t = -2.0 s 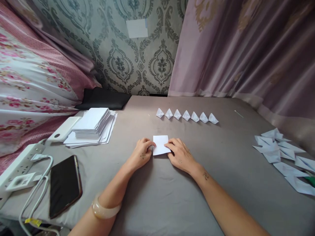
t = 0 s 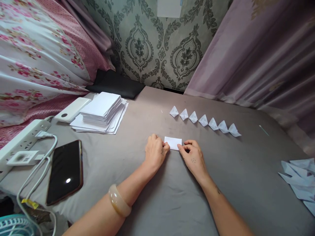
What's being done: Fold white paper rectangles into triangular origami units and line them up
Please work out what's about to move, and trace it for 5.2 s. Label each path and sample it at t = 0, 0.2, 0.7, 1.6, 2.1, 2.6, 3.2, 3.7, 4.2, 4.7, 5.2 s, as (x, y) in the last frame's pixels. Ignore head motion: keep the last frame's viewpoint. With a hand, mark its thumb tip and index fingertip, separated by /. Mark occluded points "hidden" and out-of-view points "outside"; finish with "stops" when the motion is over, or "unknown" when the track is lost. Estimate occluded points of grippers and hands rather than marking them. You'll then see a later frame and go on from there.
left hand: (165, 143)/(163, 148) (165, 143)/(163, 147) (165, 143)/(163, 147) (165, 145)/(169, 144) (163, 147)/(169, 144) (163, 147)/(165, 140) (168, 150)/(165, 148) (166, 153)/(171, 152) (161, 153)/(170, 152) (167, 149)/(167, 151) (166, 147)/(166, 150)
right hand: (179, 145)/(180, 151) (179, 145)/(180, 151) (178, 145)/(180, 151) (178, 153)/(172, 149) (167, 161)/(167, 149) (176, 159)/(179, 156) (182, 154)/(182, 151) (179, 152)/(175, 151) (178, 159)/(175, 155) (180, 149)/(177, 152) (180, 148)/(180, 152)

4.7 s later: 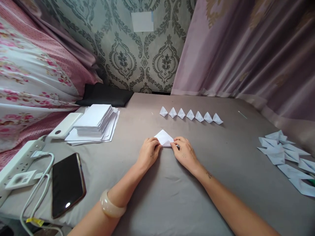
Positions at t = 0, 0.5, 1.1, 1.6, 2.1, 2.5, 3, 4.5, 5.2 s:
white folding paper: (164, 139) (164, 139) (164, 138) (164, 138) (165, 138) (165, 139) (162, 140) (156, 139) (156, 138)
left hand: (160, 145)/(162, 147) (160, 144)/(160, 146) (160, 144)/(159, 146) (159, 144)/(165, 144) (160, 145)/(167, 142) (160, 144)/(164, 140) (155, 141)/(153, 140) (156, 144)/(155, 146) (154, 143)/(153, 144)
right hand: (172, 143)/(170, 146) (172, 142)/(173, 146) (172, 142)/(173, 146) (171, 143)/(175, 145) (168, 152)/(162, 147) (168, 153)/(169, 148) (168, 148)/(169, 148) (167, 149)/(157, 148) (170, 148)/(159, 148)

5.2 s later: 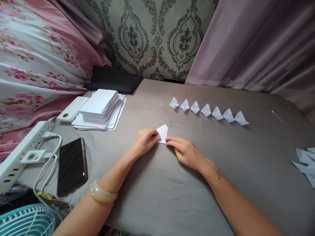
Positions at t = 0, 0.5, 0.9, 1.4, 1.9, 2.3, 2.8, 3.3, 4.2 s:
left hand: (160, 138)/(158, 140) (159, 138)/(158, 135) (157, 136)/(157, 135) (157, 136)/(156, 136) (155, 133)/(155, 133) (159, 156)/(163, 147) (156, 154)/(160, 144) (154, 145)/(156, 136) (163, 146)/(166, 148)
right hand: (177, 147)/(164, 145) (174, 147)/(162, 144) (172, 146)/(162, 146) (170, 145)/(161, 147) (168, 148)/(160, 145) (163, 157)/(159, 149) (166, 157)/(159, 148) (166, 157)/(160, 149) (173, 137)/(170, 134)

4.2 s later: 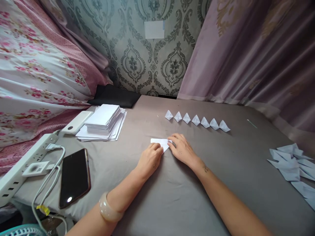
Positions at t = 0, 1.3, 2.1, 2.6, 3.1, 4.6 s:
white folding paper: (163, 144) (162, 146) (161, 146) (161, 146) (161, 146) (169, 147)
left hand: (162, 152)/(164, 154) (157, 145)/(157, 143) (151, 144)/(157, 146) (158, 144)/(154, 150) (155, 143)/(152, 140) (162, 148)/(159, 150)
right hand: (170, 144)/(167, 141) (168, 145)/(164, 142) (170, 147)/(167, 150) (166, 149)/(165, 148) (166, 150)/(166, 147) (179, 148)/(178, 152)

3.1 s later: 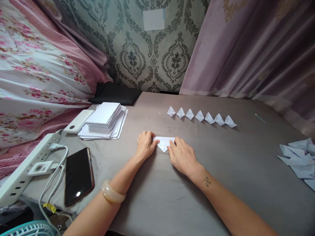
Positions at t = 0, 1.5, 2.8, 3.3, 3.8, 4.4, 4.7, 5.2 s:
white folding paper: (164, 144) (172, 144) (171, 143) (171, 143) (173, 143) (172, 142) (171, 143) (173, 144)
left hand: (157, 141)/(154, 137) (164, 145)/(162, 148) (163, 144)/(160, 148) (163, 145)/(160, 148) (163, 147)/(172, 147) (164, 154)/(169, 150) (159, 154)/(165, 150) (166, 151)/(163, 152)
right hand: (169, 147)/(169, 144) (182, 145)/(182, 149) (181, 145)/(184, 150) (180, 145)/(183, 150) (184, 145)/(186, 147) (175, 155)/(169, 147) (174, 155)/(171, 146) (187, 153)/(183, 151)

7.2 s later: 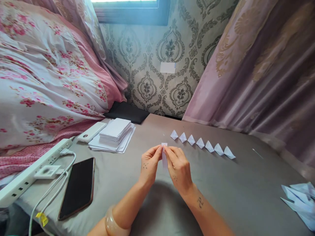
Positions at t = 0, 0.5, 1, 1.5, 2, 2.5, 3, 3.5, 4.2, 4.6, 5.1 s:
white folding paper: (164, 155) (166, 154) (167, 156) (168, 156) (166, 162) (164, 163) (166, 160) (164, 162) (162, 164) (163, 167) (166, 167)
left hand: (162, 148)/(165, 146) (167, 152)/(165, 144) (168, 154)/(169, 146) (170, 155)/(170, 148) (166, 151)/(168, 150) (162, 148)/(163, 148) (165, 150)/(165, 150) (162, 148)/(163, 150) (163, 148)/(164, 150) (164, 151)/(164, 152) (165, 154)/(168, 153)
right hand: (168, 154)/(162, 145) (170, 152)/(164, 145) (170, 150)/(167, 148) (171, 149)/(168, 151) (170, 152)/(165, 153) (164, 154)/(166, 149) (164, 152)/(164, 148) (164, 154)/(160, 147) (168, 152)/(161, 149) (164, 152)/(163, 156) (167, 155)/(166, 158)

